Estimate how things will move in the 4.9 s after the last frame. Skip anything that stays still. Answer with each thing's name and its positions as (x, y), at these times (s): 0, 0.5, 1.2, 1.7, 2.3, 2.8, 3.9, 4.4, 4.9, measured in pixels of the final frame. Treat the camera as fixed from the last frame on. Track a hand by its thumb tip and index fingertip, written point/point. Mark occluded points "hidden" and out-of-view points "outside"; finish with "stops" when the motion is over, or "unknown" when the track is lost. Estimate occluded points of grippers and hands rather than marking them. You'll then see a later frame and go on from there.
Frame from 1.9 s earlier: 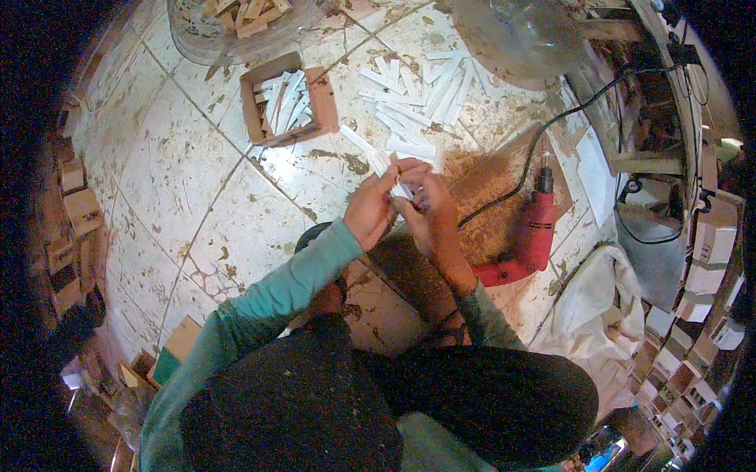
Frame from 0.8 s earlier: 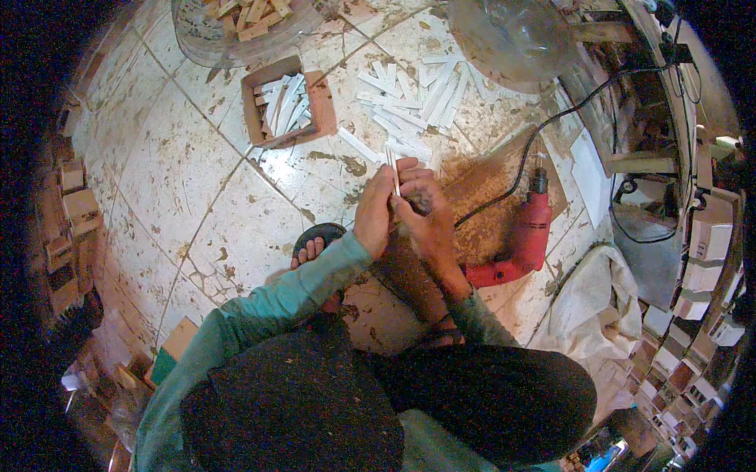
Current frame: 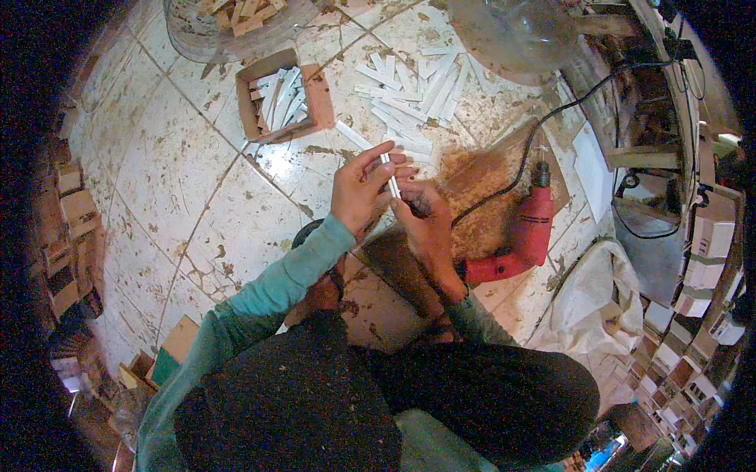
stack of white strips: (390, 176) (326, 182) (368, 179) (374, 176) (381, 199) (404, 194) (419, 248) (413, 232) (410, 230)
left hand: (389, 164)/(391, 142) (314, 163)/(319, 150) (364, 163)/(366, 147) (369, 157)/(365, 140) (387, 176)/(404, 148) (409, 204)/(414, 194) (405, 251)/(406, 242) (399, 236)/(398, 228) (394, 233)/(391, 227)
right hand: (396, 201)/(398, 183) (366, 158)/(374, 150) (378, 198)/(382, 187) (386, 201)/(389, 183) (388, 215)/(389, 210) (450, 206)/(452, 174) (503, 252)/(514, 242) (532, 253)/(521, 240) (543, 241)/(532, 224)

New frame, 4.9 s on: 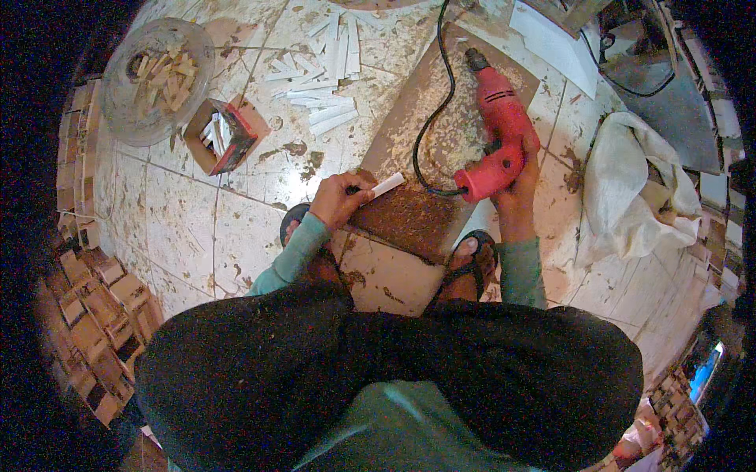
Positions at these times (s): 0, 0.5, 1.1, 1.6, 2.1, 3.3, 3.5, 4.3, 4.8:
red electric drill: (506, 124) (670, 160) (564, 178) (555, 176) (547, 193) (480, 181) (474, 180) (464, 190) (466, 184)
stack of white strips: (385, 185) (413, 178) (405, 177) (422, 160) (412, 174) (419, 172) stops
left hand: (370, 194)/(367, 190) (399, 185)/(398, 178) (402, 186)/(400, 165) (420, 181)/(432, 157) (409, 185)/(407, 165) (417, 184)/(411, 174) stops
right hand: (525, 136)/(510, 126) (686, 216)/(668, 183) (596, 227)/(603, 181) (587, 220)/(592, 185) (581, 250)/(599, 188) (530, 239)/(536, 160) (524, 239)/(531, 158) (513, 252)/(521, 163) (512, 247)/(524, 157)

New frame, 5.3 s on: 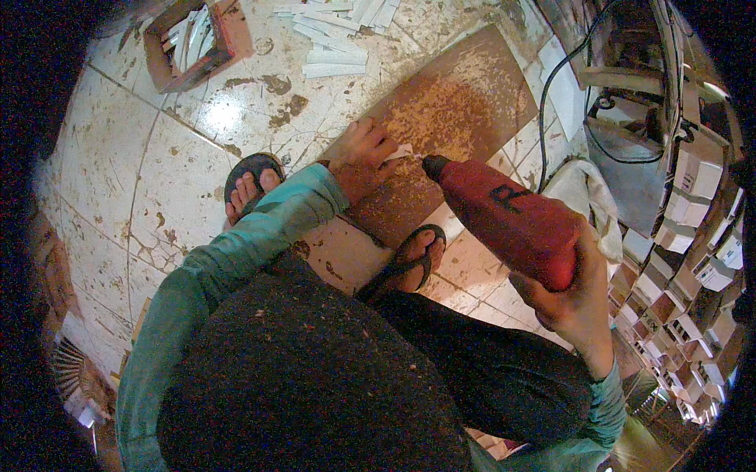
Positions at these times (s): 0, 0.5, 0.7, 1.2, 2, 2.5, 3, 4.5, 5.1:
red electric drill: (508, 217) (503, 211) (513, 205) (504, 216) (506, 216) (507, 215) (505, 217) (481, 220) (476, 223)
right hand: (516, 277)/(545, 205) (525, 270)/(546, 189) (526, 264)/(547, 183) (518, 275)/(541, 197) (520, 278)/(545, 198) (519, 279)/(546, 197) (514, 281)/(544, 198) (495, 288)/(509, 205) (493, 288)/(503, 211)

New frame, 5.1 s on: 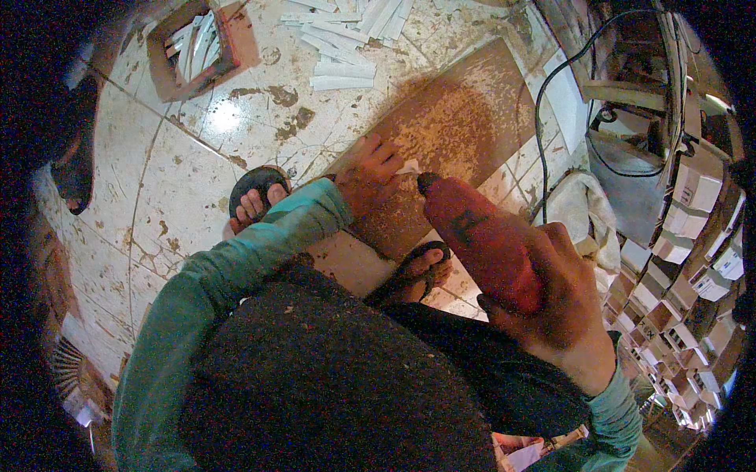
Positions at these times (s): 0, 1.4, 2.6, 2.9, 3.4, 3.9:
red electric drill: (482, 240) (635, 227) (520, 161) (505, 153) (491, 146) (509, 140)
stack of white strips: (408, 168) (357, 131) hidden hidden hidden hidden
left hand: (396, 179)/(398, 166) (353, 140)/(342, 130) (498, 69)/(494, 42) (561, 53)/(548, 25) (337, 75)/(348, 39) (335, 16)/(336, 12)
right hand: (497, 303)/(509, 228) (649, 283)/(635, 258) (502, 156)/(489, 135) (482, 154)/(483, 141) (476, 170)/(463, 163) (480, 95)/(483, 80)

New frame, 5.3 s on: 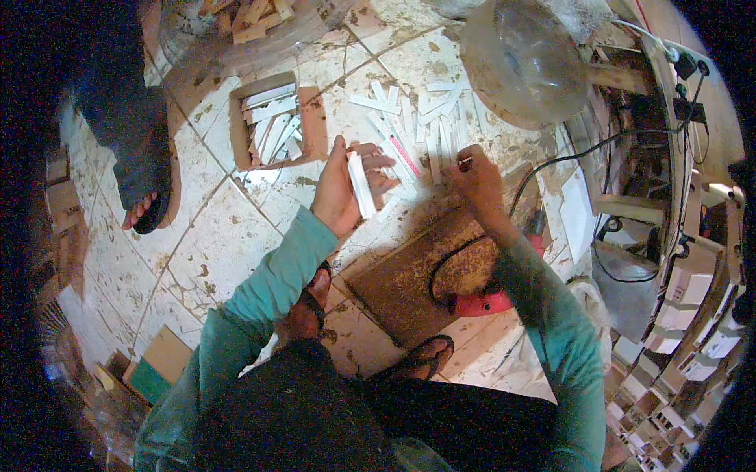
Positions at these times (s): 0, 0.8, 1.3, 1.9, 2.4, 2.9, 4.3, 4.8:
red electric drill: (502, 289) (502, 289) (502, 289) (502, 289) (502, 289) (502, 289) (502, 289) (548, 322)
stack of white strips: (361, 185) (387, 180) (407, 177) (452, 180) (518, 274) (477, 302) (403, 301) (386, 302)
left hand: (345, 136)/(380, 146) (381, 153)/(386, 144) (403, 148)/(402, 137) (471, 156)/(451, 128) (504, 275)/(548, 224) (468, 314)/(466, 296) (400, 314)/(398, 305) (380, 313)/(376, 305)
right hand: (446, 167)/(456, 161) (389, 203)/(394, 175) (415, 205)/(424, 179) (488, 212)/(512, 177) (535, 271)/(521, 261) (497, 312)/(487, 293) (463, 333)/(455, 323) (535, 290)/(515, 272)

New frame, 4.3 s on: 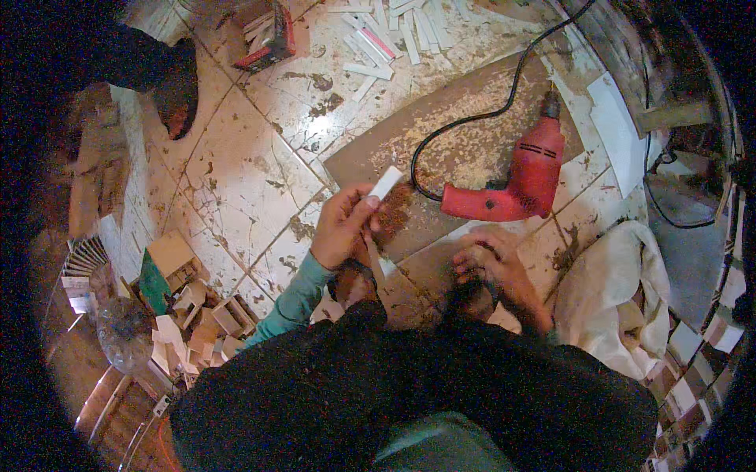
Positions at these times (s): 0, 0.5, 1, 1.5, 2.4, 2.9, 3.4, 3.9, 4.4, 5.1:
red electric drill: (534, 171) (548, 172) (644, 187) (686, 256) (577, 218) (572, 200) (583, 203) (566, 197) (554, 199) (545, 199)
stack of white strips: (383, 186) (371, 196) (448, 176) (452, 171) stops
left hand: (375, 199)/(380, 194) (361, 206)/(362, 201) (431, 183)/(433, 173) (438, 179)/(436, 170) (446, 180)/(441, 170) (455, 185)/(449, 160) (460, 173)/(456, 153) (448, 183)/(443, 161) (451, 182)/(445, 167) (450, 182)/(444, 169)
right hand: (468, 249)/(461, 239) (564, 200)/(536, 176) (657, 233)/(644, 214) (700, 326)/(705, 293) (613, 275)/(628, 189) (612, 264)/(630, 171) (615, 252)/(628, 180) (600, 250)/(611, 170) (594, 256)/(608, 168) (587, 259)/(592, 160)

